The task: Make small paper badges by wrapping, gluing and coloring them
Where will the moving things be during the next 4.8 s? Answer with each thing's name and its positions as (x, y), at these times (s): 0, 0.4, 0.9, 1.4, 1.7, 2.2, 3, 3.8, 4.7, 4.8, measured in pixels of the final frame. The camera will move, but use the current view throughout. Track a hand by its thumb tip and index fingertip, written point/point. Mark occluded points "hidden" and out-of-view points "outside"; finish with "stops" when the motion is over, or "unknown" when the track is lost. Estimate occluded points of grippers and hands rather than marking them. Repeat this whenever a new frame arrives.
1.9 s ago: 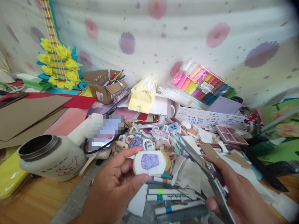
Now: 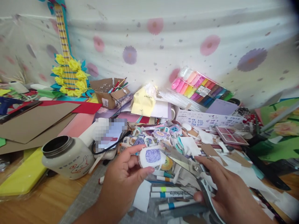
small white paper badge with purple center: (152, 156) (152, 157) (152, 156) (151, 157) (150, 154) (150, 151) (159, 160) (161, 158) (171, 184) (171, 186)
large metal scissors: (197, 169) (185, 175) (200, 171) (188, 172) (197, 169) (204, 152) (193, 150) stops
left hand: (153, 166)/(144, 149) (153, 166)/(144, 150) (153, 165)/(144, 149) (153, 167)/(144, 151) (151, 164)/(141, 149) (151, 160)/(141, 146) (160, 171)/(150, 155) (158, 167)/(156, 158) (167, 199)/(159, 174) (167, 201)/(158, 176)
right hand: (195, 185)/(195, 159) (190, 185)/(187, 164) (196, 184)/(197, 160) (190, 180)/(191, 165) (194, 183)/(196, 160) (207, 161)/(207, 146) (164, 173)/(167, 182) (198, 177)/(202, 161) (175, 201)/(179, 176) (175, 202)/(178, 178)

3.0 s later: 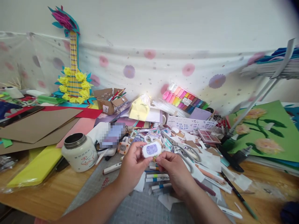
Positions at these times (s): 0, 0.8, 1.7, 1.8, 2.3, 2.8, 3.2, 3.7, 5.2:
small white paper badge with purple center: (152, 149) (153, 146) (159, 161) (160, 162) (165, 156) (154, 142) (153, 142) (161, 151) (152, 145)
white marker with neon yellow tip: (158, 180) (158, 180) (158, 180) (158, 180) (158, 180) (158, 180) (155, 170) hidden (195, 141)
left hand: (153, 157)/(146, 146) (151, 151)/(150, 148) (157, 169)/(152, 154) (157, 171)/(151, 156) (165, 167)/(158, 149) (156, 150)/(151, 138) (154, 150)/(150, 139) (159, 154)/(157, 147) (154, 150)/(147, 141)
right hand: (156, 157)/(158, 165) (177, 157)/(181, 148) (162, 172)/(165, 156) (162, 173)/(164, 157) (170, 165)/(170, 149) (159, 176)/(159, 181) (158, 169)/(156, 172) (155, 166)/(154, 171) (196, 156)/(181, 143)

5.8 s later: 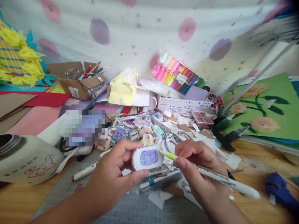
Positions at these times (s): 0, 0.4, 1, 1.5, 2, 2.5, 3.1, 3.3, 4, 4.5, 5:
white marker with neon yellow tip: (213, 176) (220, 181) (219, 180) (222, 181) (219, 181) (218, 178) (226, 177) (228, 178) (227, 185) (220, 182) (219, 186)
right hand: (179, 158)/(184, 161) (177, 161)/(186, 172) (181, 162)/(190, 172) (181, 162)/(189, 174) (181, 164)/(190, 173) (181, 159)/(190, 172) (186, 157)/(193, 171) (187, 158)/(196, 175) (185, 162)/(194, 177) (180, 161)/(189, 173) (181, 164)/(187, 181)

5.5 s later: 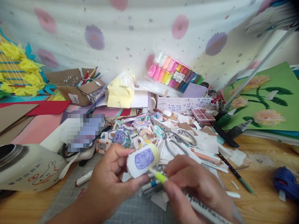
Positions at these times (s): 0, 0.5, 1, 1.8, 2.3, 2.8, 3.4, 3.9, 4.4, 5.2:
small white paper badge with purple center: (143, 160) (144, 161) (143, 160) (143, 159) (144, 159) (143, 160) (148, 164) (151, 167) (152, 168) (154, 167)
white marker with neon yellow tip: (196, 205) (180, 205) (202, 192) (209, 187) (214, 190) (205, 190) (203, 184) (192, 194) (189, 193) (169, 202)
left hand: (148, 175)/(134, 158) (150, 178)/(133, 161) (149, 176)/(131, 161) (148, 176)/(131, 162) (149, 176)/(133, 161) (147, 176)/(133, 161) (147, 180)/(140, 161) (148, 181)/(143, 161) (148, 180)/(143, 163) (149, 181)/(144, 165)
right hand: (169, 182)/(173, 191) (167, 188)/(167, 194) (172, 178)/(172, 183) (178, 164)/(179, 173) (177, 164)/(183, 176) (174, 169)/(178, 181) (178, 165)/(183, 169) (166, 177)/(168, 181) (166, 177)/(169, 181) (162, 186)/(162, 190)

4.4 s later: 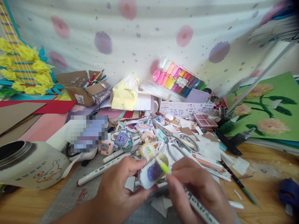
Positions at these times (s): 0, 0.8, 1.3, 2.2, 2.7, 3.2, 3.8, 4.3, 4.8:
small white paper badge with purple center: (154, 171) (156, 170) (154, 170) (159, 174) stops
white marker with neon yellow tip: (192, 198) (172, 206) (195, 198) (194, 205) (194, 208) (193, 211) (189, 203) (188, 203) (191, 214)
left hand: (150, 184)/(145, 165) (150, 185)/(146, 168) (150, 183)/(145, 165) (158, 191)/(151, 168) (160, 194)/(152, 168) (158, 192)/(153, 169) (156, 190)/(153, 169) (159, 191)/(153, 168) (158, 192)/(153, 170)
right hand: (168, 181)/(172, 185) (164, 190)/(165, 194) (172, 178)/(173, 184) (170, 187)/(173, 199) (169, 187)/(174, 202) (167, 188)/(171, 202) (164, 190)/(167, 200) (167, 189)/(171, 204) (167, 193)/(173, 211)

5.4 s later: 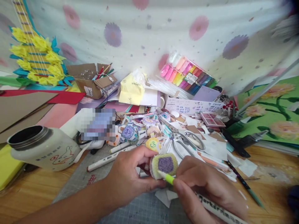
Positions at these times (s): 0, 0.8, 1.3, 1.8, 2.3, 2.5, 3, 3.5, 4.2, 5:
small white paper badge with purple center: (164, 166) (165, 167) (163, 165) (162, 164) (165, 167) (165, 167) (165, 166) (164, 167) (161, 161) (159, 158)
white marker with neon yellow tip: (206, 202) (210, 206) (208, 210) (214, 210) (211, 205) (211, 205) (203, 200) (221, 197) (238, 187) (242, 214)
left hand: (166, 184)/(158, 160) (165, 185)/(159, 161) (165, 185)/(155, 161) (163, 184)/(153, 160) (165, 184)/(157, 160) (165, 183)/(159, 160) (167, 181)/(159, 160) (164, 183)/(157, 159) (160, 177)/(154, 155) (162, 174)/(149, 154)
right hand: (179, 182)/(184, 199) (182, 186)/(189, 206) (183, 189)/(189, 208) (187, 187)/(192, 207) (182, 185)/(186, 201) (180, 184)/(185, 199) (179, 185)/(183, 195) (184, 169)/(188, 181) (195, 160)/(202, 175) (196, 172)/(204, 193)

